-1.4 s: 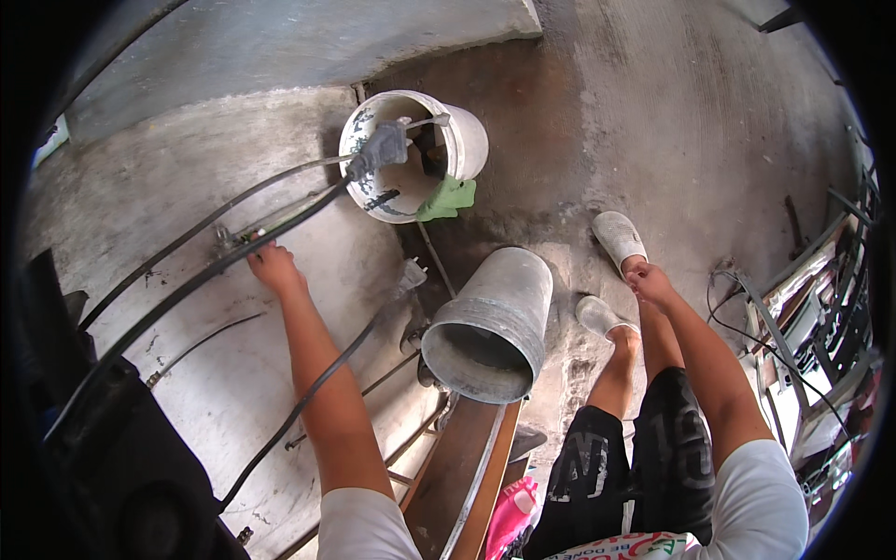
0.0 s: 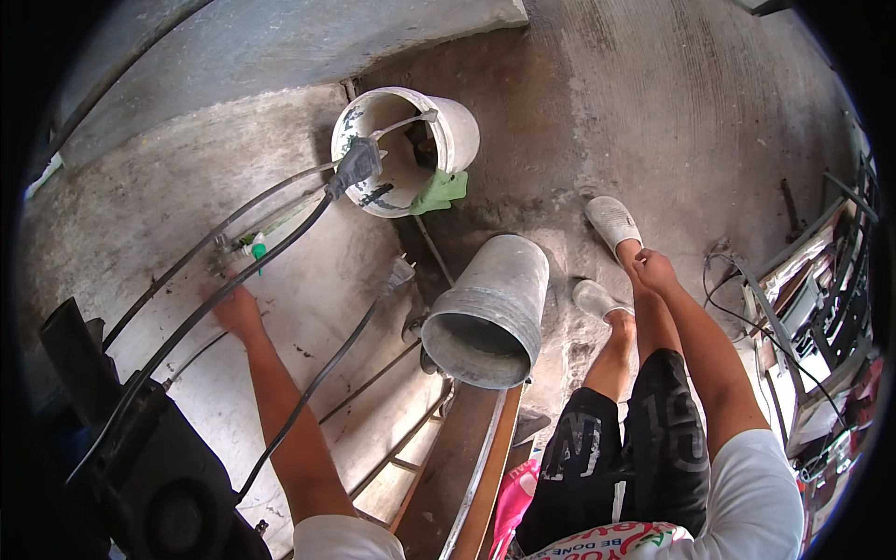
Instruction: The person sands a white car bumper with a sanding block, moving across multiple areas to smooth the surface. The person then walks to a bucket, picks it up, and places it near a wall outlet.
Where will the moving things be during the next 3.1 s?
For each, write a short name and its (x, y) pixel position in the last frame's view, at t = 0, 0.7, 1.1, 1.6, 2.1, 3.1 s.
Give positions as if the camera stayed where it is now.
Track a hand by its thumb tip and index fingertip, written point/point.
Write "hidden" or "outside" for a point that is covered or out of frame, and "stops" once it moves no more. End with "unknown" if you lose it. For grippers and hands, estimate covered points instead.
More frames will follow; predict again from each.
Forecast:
white plastic bucket with wire handle: (403, 150) (403, 150) (403, 150) (375, 143) (366, 150) (366, 150)
green cloth: (441, 192) (441, 192) (441, 192) (372, 198) stops
left hand: (223, 273)/(208, 274) (190, 248)/(185, 256) (422, 207)/(450, 217) (352, 212)/(360, 211) (442, 247)/(436, 238) (597, 509)/(594, 503)
right hand: (636, 262)/(638, 258) (631, 269)/(632, 265) (622, 267)/(621, 265) (652, 264)/(652, 264) (646, 288)/(646, 283) (747, 407)/(744, 402)

